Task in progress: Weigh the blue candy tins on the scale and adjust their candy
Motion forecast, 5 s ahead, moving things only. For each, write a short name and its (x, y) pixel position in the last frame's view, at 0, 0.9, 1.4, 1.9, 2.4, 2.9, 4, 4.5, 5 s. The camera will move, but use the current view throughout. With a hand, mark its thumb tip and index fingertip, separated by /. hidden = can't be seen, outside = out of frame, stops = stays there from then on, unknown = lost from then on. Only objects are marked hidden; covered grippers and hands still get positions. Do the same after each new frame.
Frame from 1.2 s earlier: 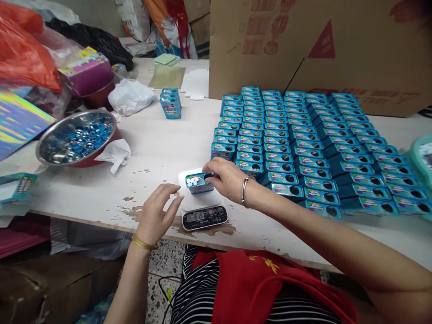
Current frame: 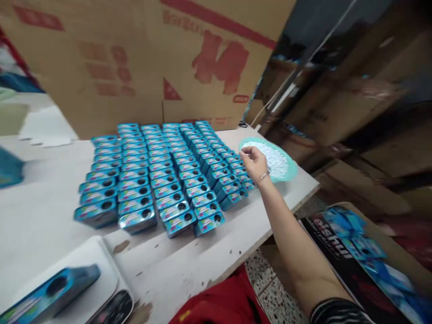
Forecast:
blue candy tin: (51, 295) (51, 295) (51, 295) (51, 295) (51, 295) (87, 290) (151, 244) stops
blue candy tin: outside outside outside outside outside outside outside (79, 291) (64, 306)
handful of white candies: hidden (265, 160) (214, 179) (56, 292) (61, 291) (149, 321) (166, 283) (169, 303) outside
right hand: (241, 156)/(240, 154) (268, 145)/(264, 145) (208, 174)/(211, 171) (53, 304)/(42, 317) (47, 308)/(47, 313) (140, 309)/(140, 307) (159, 277)/(158, 278) (163, 295)/(161, 291) outside/(155, 321)

